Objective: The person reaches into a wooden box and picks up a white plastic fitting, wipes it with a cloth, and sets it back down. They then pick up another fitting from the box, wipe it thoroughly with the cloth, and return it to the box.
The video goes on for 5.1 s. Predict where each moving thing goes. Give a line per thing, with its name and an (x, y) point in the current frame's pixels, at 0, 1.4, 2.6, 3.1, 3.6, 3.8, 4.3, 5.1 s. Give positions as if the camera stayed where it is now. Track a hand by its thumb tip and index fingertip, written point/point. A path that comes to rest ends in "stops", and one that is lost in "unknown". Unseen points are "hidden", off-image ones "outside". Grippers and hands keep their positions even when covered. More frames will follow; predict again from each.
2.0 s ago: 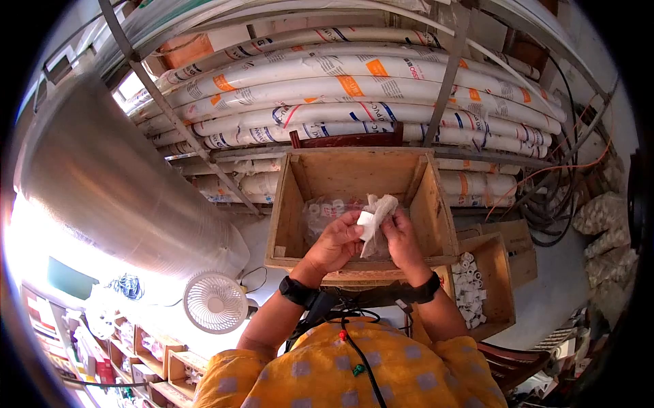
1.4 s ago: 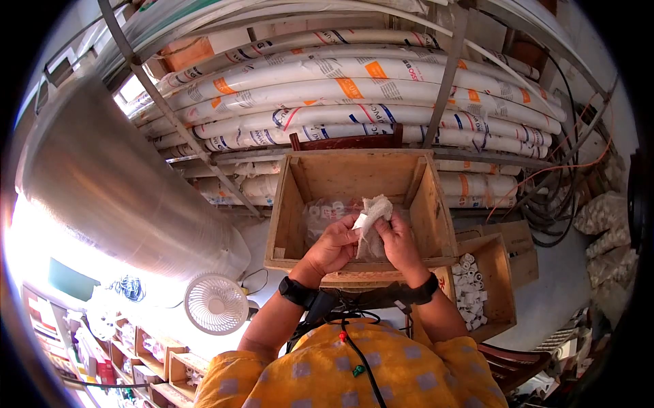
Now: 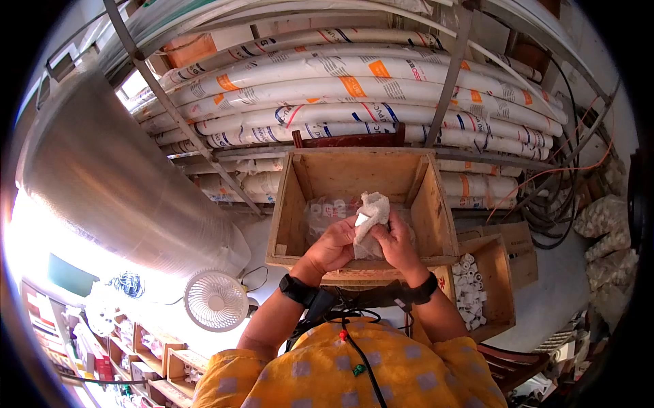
left hand: (358, 226)/(375, 219) (355, 225)/(372, 220) (358, 224)/(373, 219) (355, 221)/(371, 216) (358, 224)/(375, 218) (358, 229)/(373, 219) (351, 216)/(370, 217) (349, 215)/(366, 213)

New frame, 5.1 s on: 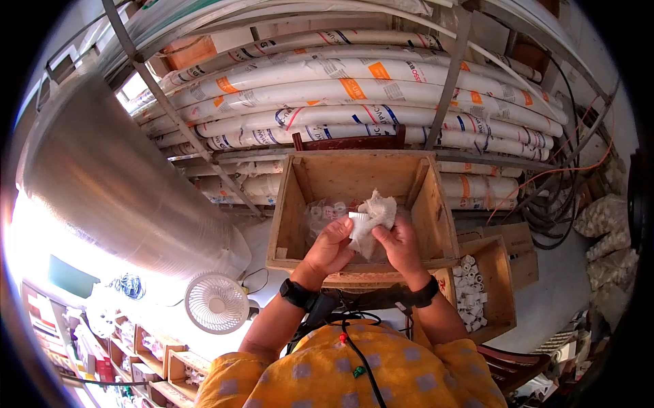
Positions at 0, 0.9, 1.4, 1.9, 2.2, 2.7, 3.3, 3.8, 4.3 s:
left hand: (349, 218)/(366, 216) (351, 219)/(370, 219) (360, 229)/(374, 222) (354, 225)/(368, 219) (361, 231)/(376, 223) (350, 221)/(369, 217) (356, 224)/(372, 221) (363, 227)/(375, 221) (360, 228)/(371, 218)
right hand: (373, 230)/(373, 215) (366, 234)/(368, 215) (374, 227)/(372, 214) (364, 235)/(366, 214) (376, 226)/(371, 215) (361, 239)/(366, 215) (374, 229)/(372, 219) (376, 228)/(372, 217) (367, 232)/(367, 219)

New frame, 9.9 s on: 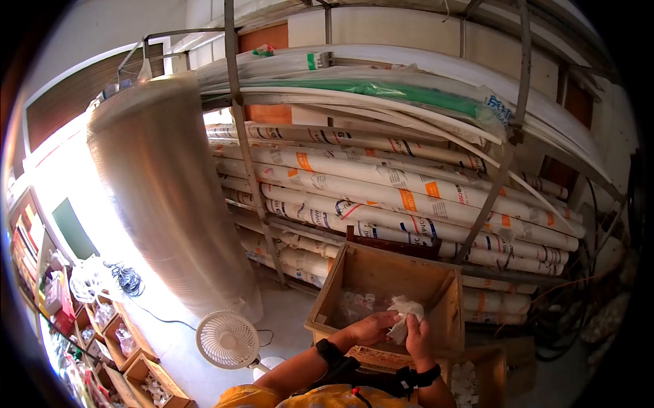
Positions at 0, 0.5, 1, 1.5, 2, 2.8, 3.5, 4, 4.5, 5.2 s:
right hand: (411, 315)/(405, 323) (404, 321)/(402, 314) (406, 321)/(404, 319) (409, 317)/(404, 311) (412, 313)/(411, 308) (413, 314)/(412, 307) (417, 310)/(413, 310) (415, 308)/(409, 310) stops

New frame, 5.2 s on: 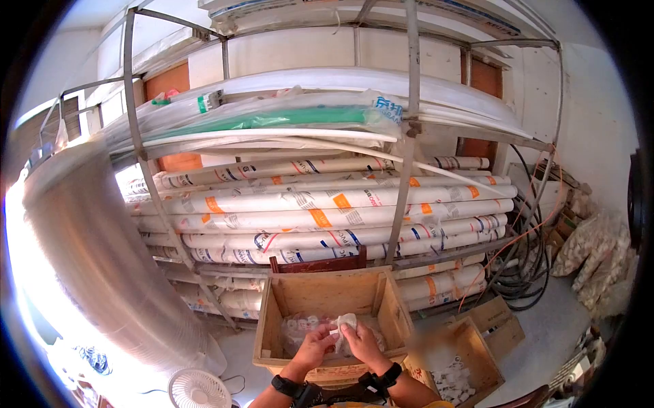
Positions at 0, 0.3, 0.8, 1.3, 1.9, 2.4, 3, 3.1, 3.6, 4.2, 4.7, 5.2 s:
off-white cloth: (346, 325) (347, 324) (346, 326) (345, 326) (342, 326) (340, 320) (343, 316) (342, 316) (344, 314) (354, 314) (334, 321) (329, 329)
left hand: (335, 333)/(339, 329) (333, 333)/(337, 329) (335, 335)/(340, 328) (335, 336)/(336, 330) (337, 340)/(344, 325) (332, 332)/(338, 319) (329, 327)/(337, 315) (330, 329)/(337, 317) (327, 325)/(334, 320) stops
right hand: (344, 324)/(343, 323) (344, 327)/(342, 323) (347, 328)/(345, 324) (345, 327)/(345, 322) (342, 327)/(341, 325) (340, 330)/(340, 319) (344, 329)/(342, 315) (341, 330)/(341, 316) (346, 333)/(345, 322) (350, 327)/(351, 319) (334, 332)/(336, 319) (333, 344)/(332, 325)

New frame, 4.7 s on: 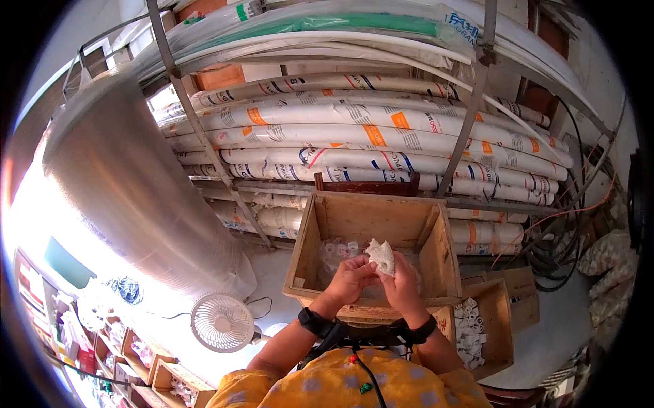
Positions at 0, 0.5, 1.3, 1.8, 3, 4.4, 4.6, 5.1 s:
left hand: (373, 262)/(379, 263) (371, 266)/(378, 259) (368, 262)/(374, 260) (374, 269)/(380, 266) (375, 265)/(378, 264) (381, 270)/(383, 259) stops
right hand: (379, 270)/(384, 254) (377, 285)/(379, 261) (383, 271)/(382, 258) (391, 267)/(391, 257) (395, 263)/(392, 256) (395, 260)/(393, 256) (396, 256)/(393, 255) (402, 256)/(391, 258)

